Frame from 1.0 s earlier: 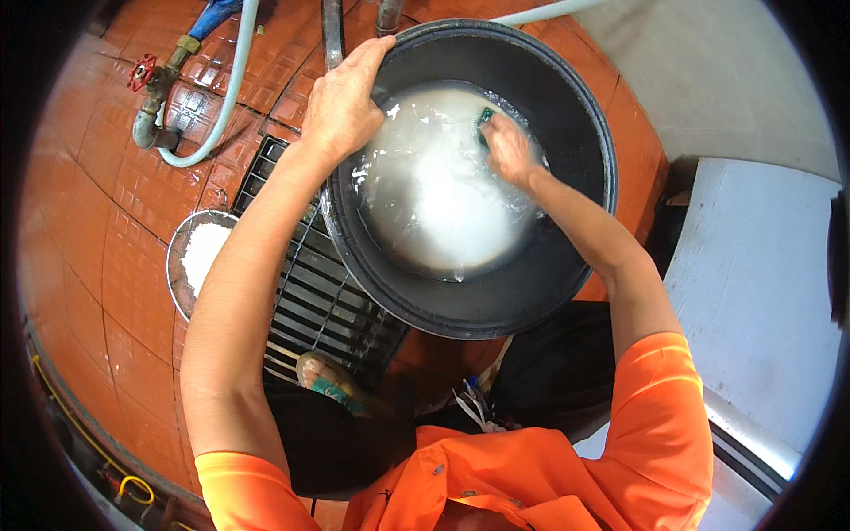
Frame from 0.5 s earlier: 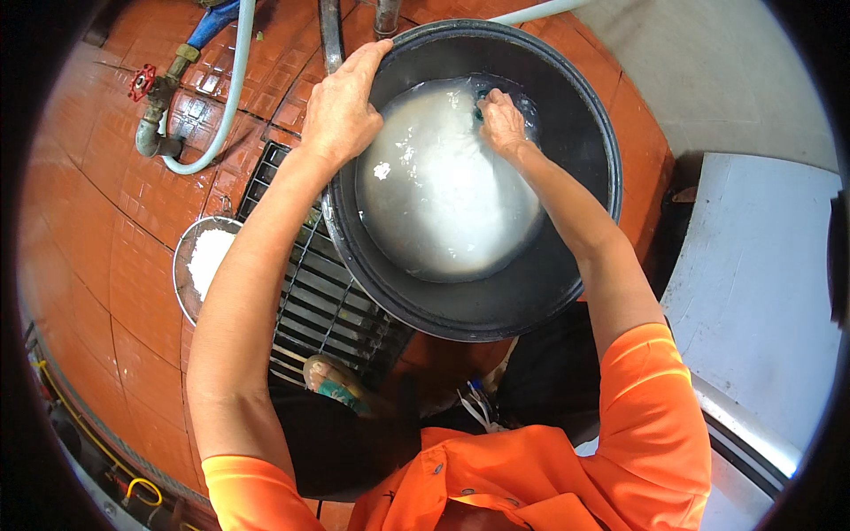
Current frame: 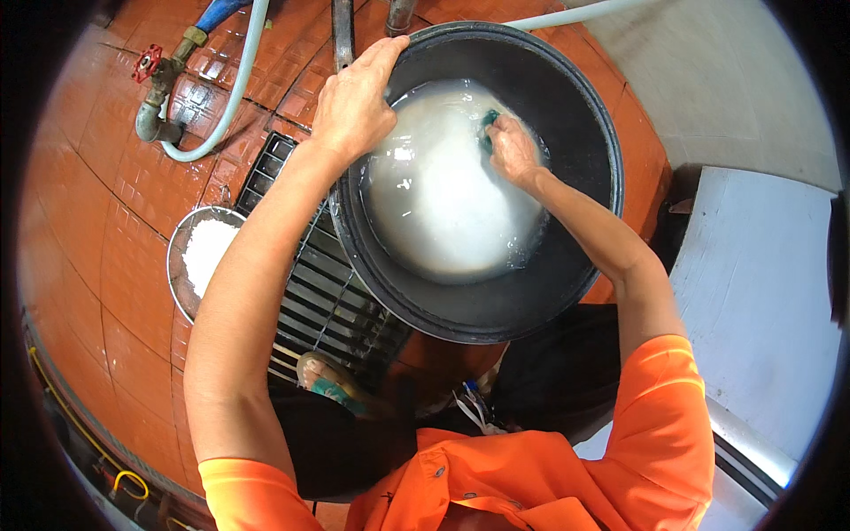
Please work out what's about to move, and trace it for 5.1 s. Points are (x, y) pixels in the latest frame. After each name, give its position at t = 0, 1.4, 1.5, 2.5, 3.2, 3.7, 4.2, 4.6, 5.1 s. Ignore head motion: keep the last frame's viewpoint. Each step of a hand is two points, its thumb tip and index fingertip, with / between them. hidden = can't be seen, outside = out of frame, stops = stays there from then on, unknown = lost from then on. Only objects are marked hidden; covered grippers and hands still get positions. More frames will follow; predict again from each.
green scouring pad: (489, 127) (443, 89) (419, 99) (534, 113) (410, 216) (512, 85) (446, 301) (593, 189) (378, 273)
left hand: (369, 90)/(406, 38) (368, 94)/(406, 39) (366, 94)/(404, 39) (371, 88)/(407, 36) (364, 91)/(403, 37) (373, 82)/(417, 33) (375, 85)/(421, 37) (385, 91)/(419, 43) (389, 88)/(418, 45)
right hand: (498, 145)/(491, 134) (434, 123)/(431, 118) (419, 130)/(416, 125) (517, 138)/(514, 131) (426, 224)/(415, 211) (533, 108)/(534, 106) (471, 308)/(444, 299) (598, 216)/(597, 206) (389, 295)/(383, 277)

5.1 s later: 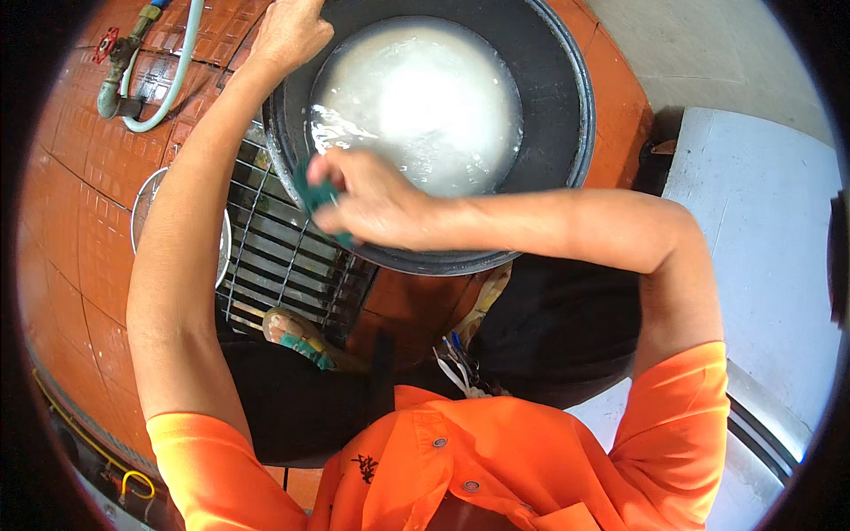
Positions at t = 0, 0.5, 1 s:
green scouring pad: (320, 199) (464, 164) (483, 127)
right hand: (333, 223)/(327, 203) (481, 178)/(473, 171) (490, 137)/(475, 127)

